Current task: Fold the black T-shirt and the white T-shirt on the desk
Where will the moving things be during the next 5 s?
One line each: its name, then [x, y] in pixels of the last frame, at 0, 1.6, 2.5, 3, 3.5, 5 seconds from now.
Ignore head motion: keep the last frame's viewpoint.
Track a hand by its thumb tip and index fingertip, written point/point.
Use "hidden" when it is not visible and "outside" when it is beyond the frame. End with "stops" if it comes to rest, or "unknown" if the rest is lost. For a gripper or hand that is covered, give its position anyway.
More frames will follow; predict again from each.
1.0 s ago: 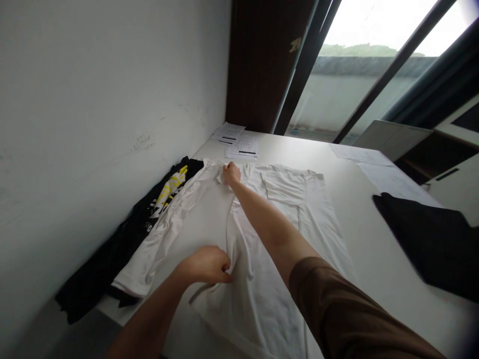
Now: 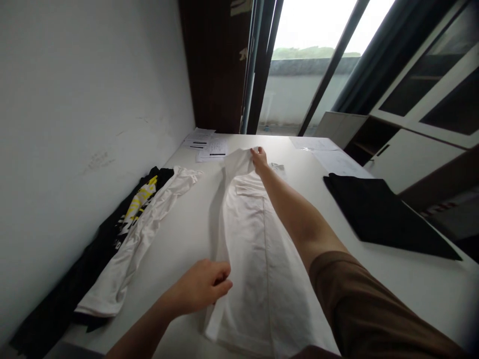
white T-shirt: [254, 244] hidden [272, 245] [270, 244] hidden hidden
left hand: [230, 286]/[219, 289] [300, 330]/[310, 295] unknown

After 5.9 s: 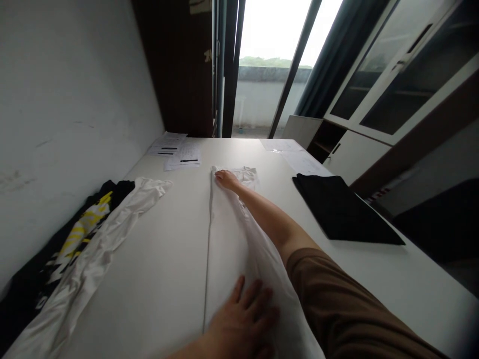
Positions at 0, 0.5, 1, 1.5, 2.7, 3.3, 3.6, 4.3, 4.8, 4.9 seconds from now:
left hand: [273, 356]/[281, 312] [266, 328]/[277, 307] [268, 328]/[278, 308] [237, 294]/[237, 258] [213, 267]/[216, 244] [215, 281]/[220, 258] [220, 328]/[230, 298] [267, 226]/[267, 212] [261, 227]/[261, 216] [252, 235]/[252, 222]

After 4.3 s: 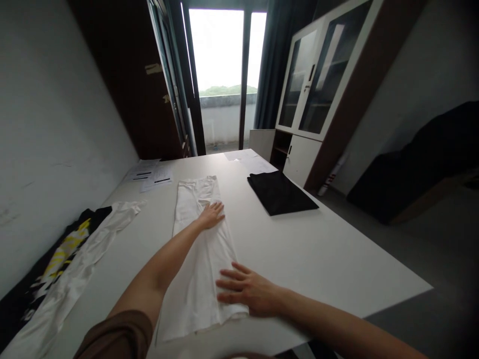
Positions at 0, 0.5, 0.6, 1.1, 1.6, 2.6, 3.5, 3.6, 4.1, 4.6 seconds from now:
white T-shirt: [202, 244] [202, 244] [202, 244] [200, 242] [202, 245] [204, 247] [209, 246] [208, 244] [207, 234] [208, 238]
left hand: [224, 215]/[224, 206] [218, 217]/[219, 209] [212, 224]/[213, 215] [190, 220]/[189, 211] [180, 257]/[186, 241] [185, 302]/[200, 287] [177, 210]/[187, 213] [180, 209]/[189, 213] [183, 199]/[189, 202] unknown
right hand: [240, 310]/[217, 301] [242, 319]/[212, 299] [240, 315]/[211, 299] [229, 316]/[212, 310] [232, 312]/[215, 306] [231, 273]/[226, 275] unknown

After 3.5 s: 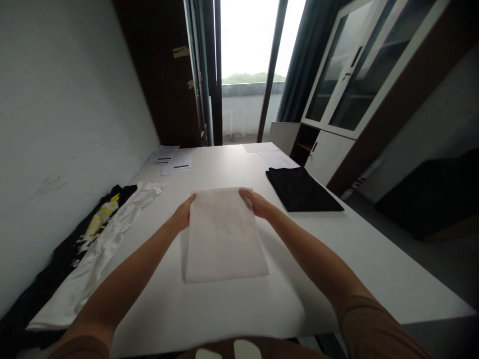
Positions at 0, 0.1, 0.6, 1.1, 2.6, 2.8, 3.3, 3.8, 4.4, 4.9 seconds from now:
white T-shirt: [224, 232] [222, 231] [222, 221] stops
left hand: [198, 194]/[207, 199] [200, 194]/[208, 198] [202, 185]/[207, 188] unknown

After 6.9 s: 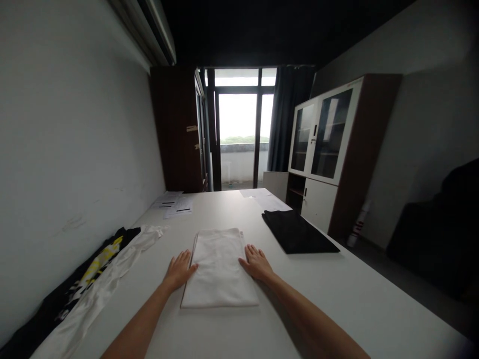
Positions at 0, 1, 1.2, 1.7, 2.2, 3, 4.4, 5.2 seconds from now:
left hand: [196, 264]/[190, 253] [198, 245]/[196, 238] [198, 242]/[196, 236] [198, 236]/[198, 231] [202, 245]/[202, 237] [213, 270]/[216, 256] [202, 261]/[200, 249] [224, 240]/[222, 232]

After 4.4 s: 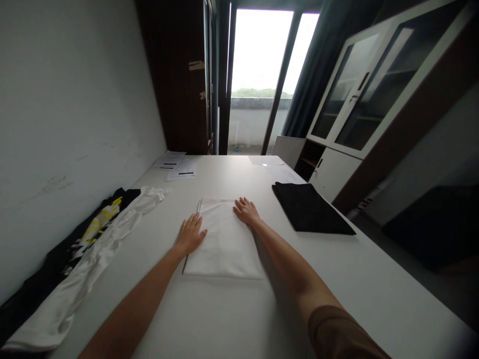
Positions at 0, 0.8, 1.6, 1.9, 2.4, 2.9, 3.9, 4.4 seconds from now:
left hand: [205, 230]/[203, 218] [229, 210]/[227, 201] [204, 212]/[202, 206] [212, 218]/[210, 211] [217, 258]/[218, 237] [211, 271]/[215, 247] [216, 295]/[236, 281] [251, 276]/[251, 273]
right hand: [234, 208]/[236, 201] [239, 226]/[239, 216] [236, 229]/[238, 216] [223, 242]/[226, 224] [221, 254]/[226, 231] [232, 274]/[233, 247] [250, 253]/[250, 238] [245, 228]/[245, 221]

